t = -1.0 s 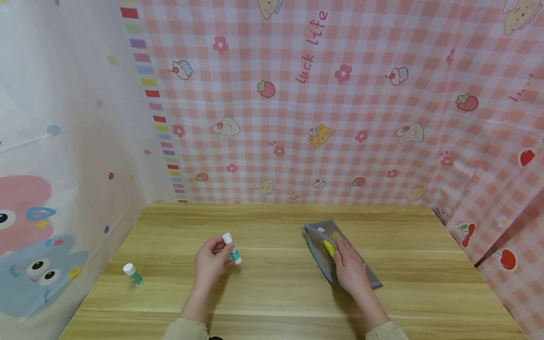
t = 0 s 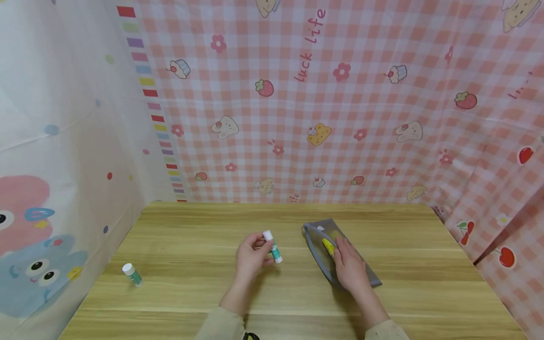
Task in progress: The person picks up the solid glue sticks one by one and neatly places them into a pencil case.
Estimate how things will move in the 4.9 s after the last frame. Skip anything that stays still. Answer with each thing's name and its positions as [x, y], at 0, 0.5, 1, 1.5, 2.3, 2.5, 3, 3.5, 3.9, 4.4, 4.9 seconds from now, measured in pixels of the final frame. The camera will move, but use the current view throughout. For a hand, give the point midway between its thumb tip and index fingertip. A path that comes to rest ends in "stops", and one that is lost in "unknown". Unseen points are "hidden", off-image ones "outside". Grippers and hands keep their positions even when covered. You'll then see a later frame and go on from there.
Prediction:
green and white glue stick: [273, 246] [289, 253] [304, 258] [313, 256] [320, 256] [320, 257] [329, 254] stops
left hand: [270, 237] [286, 242] [300, 247] [308, 244] [315, 246] [315, 247] [314, 246] [315, 246] [316, 248] [310, 250] [301, 249]

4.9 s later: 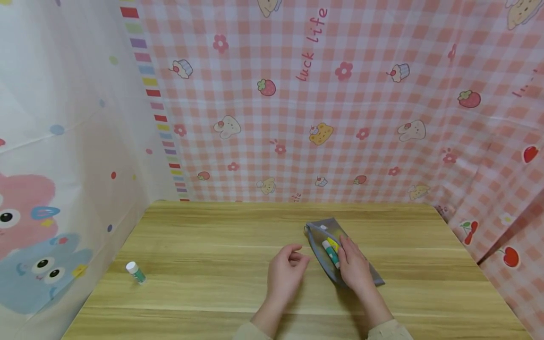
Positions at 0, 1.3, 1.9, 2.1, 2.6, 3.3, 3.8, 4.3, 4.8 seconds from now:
left hand: [303, 248] [264, 240] [237, 237] [230, 238] [208, 241] [171, 244] [142, 252] [132, 255] [137, 257]

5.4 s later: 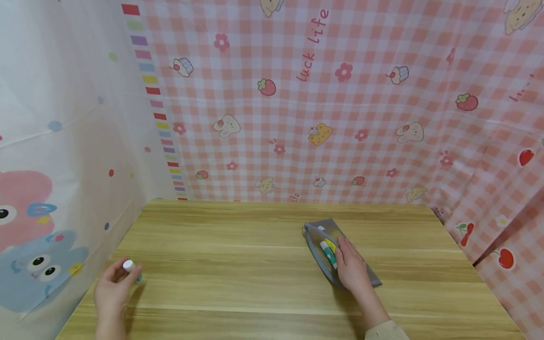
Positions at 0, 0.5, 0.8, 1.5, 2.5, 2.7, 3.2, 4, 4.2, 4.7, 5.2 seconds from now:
green and white glue stick: [133, 271] [133, 272] [134, 272] [145, 267] [185, 253] [195, 251] [221, 251] [252, 254] [262, 255] [285, 256] [304, 255]
left hand: [142, 258] [140, 262] [139, 262] [148, 256] [185, 240] [194, 238] [219, 238] [250, 241] [259, 241] [282, 242] [300, 242]

